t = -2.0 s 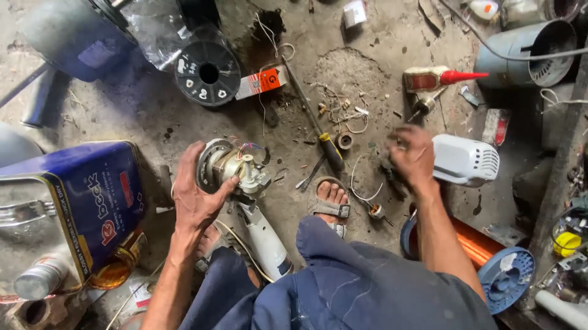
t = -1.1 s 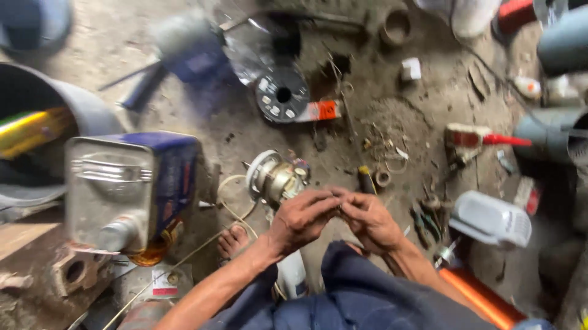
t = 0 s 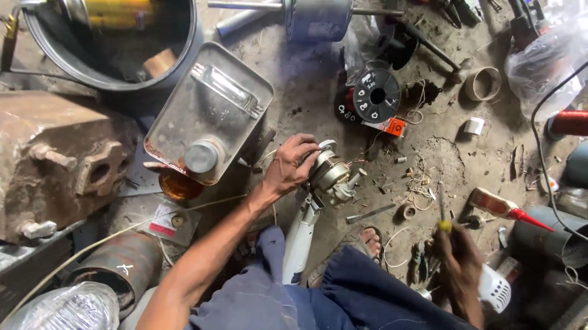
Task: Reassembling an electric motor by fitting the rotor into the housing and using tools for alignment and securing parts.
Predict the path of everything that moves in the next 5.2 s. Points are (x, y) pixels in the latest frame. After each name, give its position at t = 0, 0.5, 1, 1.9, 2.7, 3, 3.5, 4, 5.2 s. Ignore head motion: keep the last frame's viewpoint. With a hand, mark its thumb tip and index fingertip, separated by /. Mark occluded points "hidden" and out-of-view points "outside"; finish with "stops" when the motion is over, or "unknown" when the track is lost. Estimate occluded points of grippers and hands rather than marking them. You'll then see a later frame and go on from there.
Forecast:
fan motor with white stand column: (308, 213) (309, 214) (313, 214) (318, 212) (323, 213) stops
long screwdriver with yellow and black handle: (444, 218) (399, 228) (397, 227) (404, 227) (394, 217) (394, 217) (391, 213) (388, 206) (379, 203)
left hand: (316, 155)/(320, 150) (320, 158)/(325, 153) (322, 157)/(325, 157) (321, 156)/(325, 158) (328, 156)/(333, 153) (335, 157)/(339, 154) (338, 159)/(340, 154) (335, 157)/(341, 151) (320, 167)/(340, 160)
right hand: (437, 238)/(441, 224) (416, 264)/(424, 243) (417, 261)/(422, 244) (419, 254)/(435, 244) (402, 225)/(407, 241) (400, 230)/(410, 233) (400, 217)/(394, 234) (393, 206)/(399, 223) (382, 208)/(388, 216)

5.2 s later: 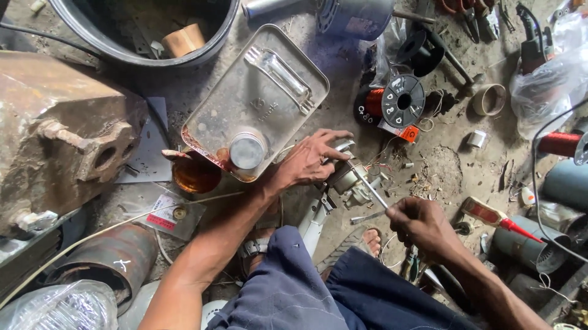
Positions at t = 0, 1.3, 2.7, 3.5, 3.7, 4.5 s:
fan motor with white stand column: (320, 211) (322, 212) (312, 220) (309, 221) (307, 224) (304, 218)
long screwdriver with yellow and black handle: (387, 207) (385, 202) (403, 242) stops
left hand: (330, 167)/(350, 161) (332, 168)/(352, 159) (342, 203)/(342, 154) (335, 193)/(340, 152) (332, 194)/(342, 153) (326, 188)/(335, 152)
right hand: (390, 212)/(393, 221) (382, 198)/(384, 203) (431, 307)/(424, 271) (420, 287)/(419, 264) (429, 273)/(420, 261) (419, 287)/(412, 264)

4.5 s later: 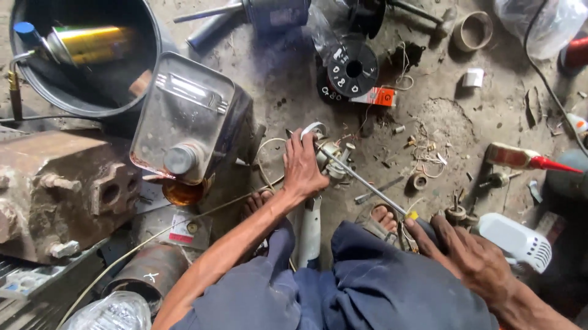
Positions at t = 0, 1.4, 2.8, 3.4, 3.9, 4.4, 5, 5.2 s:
fan motor with white stand column: (312, 207) (323, 207) (346, 150) (340, 149) (344, 142) (354, 149) (348, 150) (348, 152)
long screwdriver with yellow and black handle: (390, 203) (432, 133) stops
left hand: (319, 174)/(315, 139) (339, 119)/(325, 125) (263, 171)/(264, 167) (257, 167)/(255, 172) (309, 185)/(297, 162) (307, 179)/(304, 174) (304, 172)/(301, 176) (313, 174)/(302, 160)
right hand: (429, 246)/(409, 224) (316, 229)/(316, 197) (470, 199)/(474, 193) (463, 189)/(466, 185) (448, 174)/(454, 176) (381, 185)/(376, 176) (323, 188)/(317, 181) (348, 188)/(332, 172)

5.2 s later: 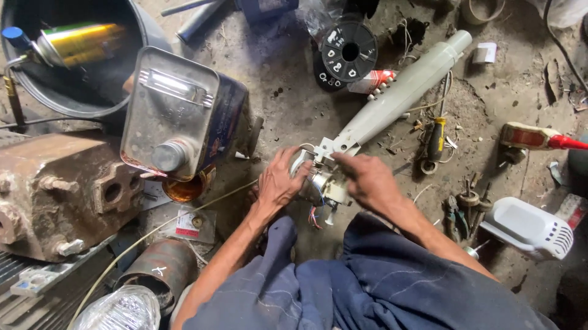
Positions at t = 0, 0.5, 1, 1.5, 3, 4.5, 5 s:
fan motor with white stand column: (349, 138) (351, 141) (350, 138) (351, 135) (378, 129) (353, 136) (355, 137)
long screwdriver with yellow and black handle: (442, 110) (442, 110) (442, 110) (442, 110) (442, 110) (409, 208) (411, 207)
left hand: (311, 162)/(301, 149) (325, 179)/(308, 152) (315, 173)/(306, 148) (313, 172)/(304, 147) (366, 154)/(375, 147) (312, 165)/(312, 165) (313, 165)/(315, 168)
right hand: (349, 175)/(331, 159) (447, 191)/(450, 184) (462, 206)/(483, 201) (434, 219)/(453, 208) (391, 139)/(401, 125) (459, 253)/(448, 221) (464, 244)/(448, 226)

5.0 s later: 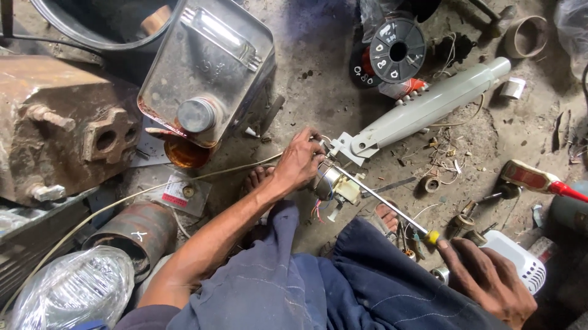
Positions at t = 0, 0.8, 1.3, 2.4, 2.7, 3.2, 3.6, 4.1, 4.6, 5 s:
long screwdriver with yellow and black handle: (409, 220) (411, 218) (415, 217) (421, 217) (424, 213) (422, 212) (421, 217) (419, 210) (420, 211) (418, 219)
left hand: (321, 158)/(322, 161) (308, 166)/(322, 157) (327, 158)/(325, 155) (327, 163)/(326, 161) (324, 161)/(327, 160) (322, 161)/(327, 160) (322, 157)/(326, 158) (322, 156)/(327, 153) (321, 159)/(324, 159) (320, 165)/(327, 144)
right hand: (452, 264)/(444, 245) (447, 269)/(469, 243) (458, 263)/(476, 239) (469, 263)/(487, 241) (494, 250)/(495, 239) (467, 266)/(507, 226) (459, 254)/(481, 229) (465, 259)/(493, 233) (475, 250)/(488, 239) (458, 262)/(497, 237)

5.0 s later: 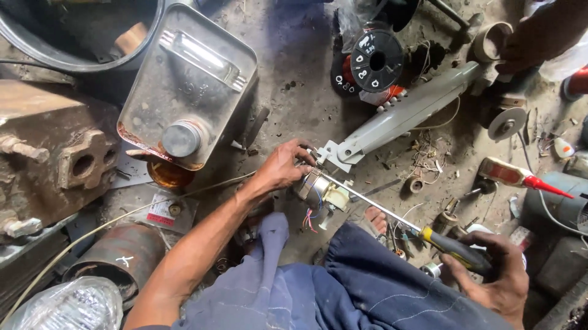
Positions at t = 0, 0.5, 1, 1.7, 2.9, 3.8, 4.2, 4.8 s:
long screwdriver with yellow and black handle: (406, 222) (406, 222) (403, 222) (392, 218) (379, 207) (392, 226) (400, 219) (403, 214)
left hand: (307, 171)/(313, 149) (310, 169)/(314, 147) (315, 184)/(315, 159) (313, 200)/(304, 164) (309, 194)/(300, 160) (317, 204)/(305, 171) stops
right hand: (445, 262)/(481, 237) (440, 266)/(471, 233) (439, 269)/(470, 240) (424, 255)/(450, 230) (423, 233)/(427, 212) (428, 271)/(435, 240) (447, 260)/(462, 243) (460, 248)/(467, 231)

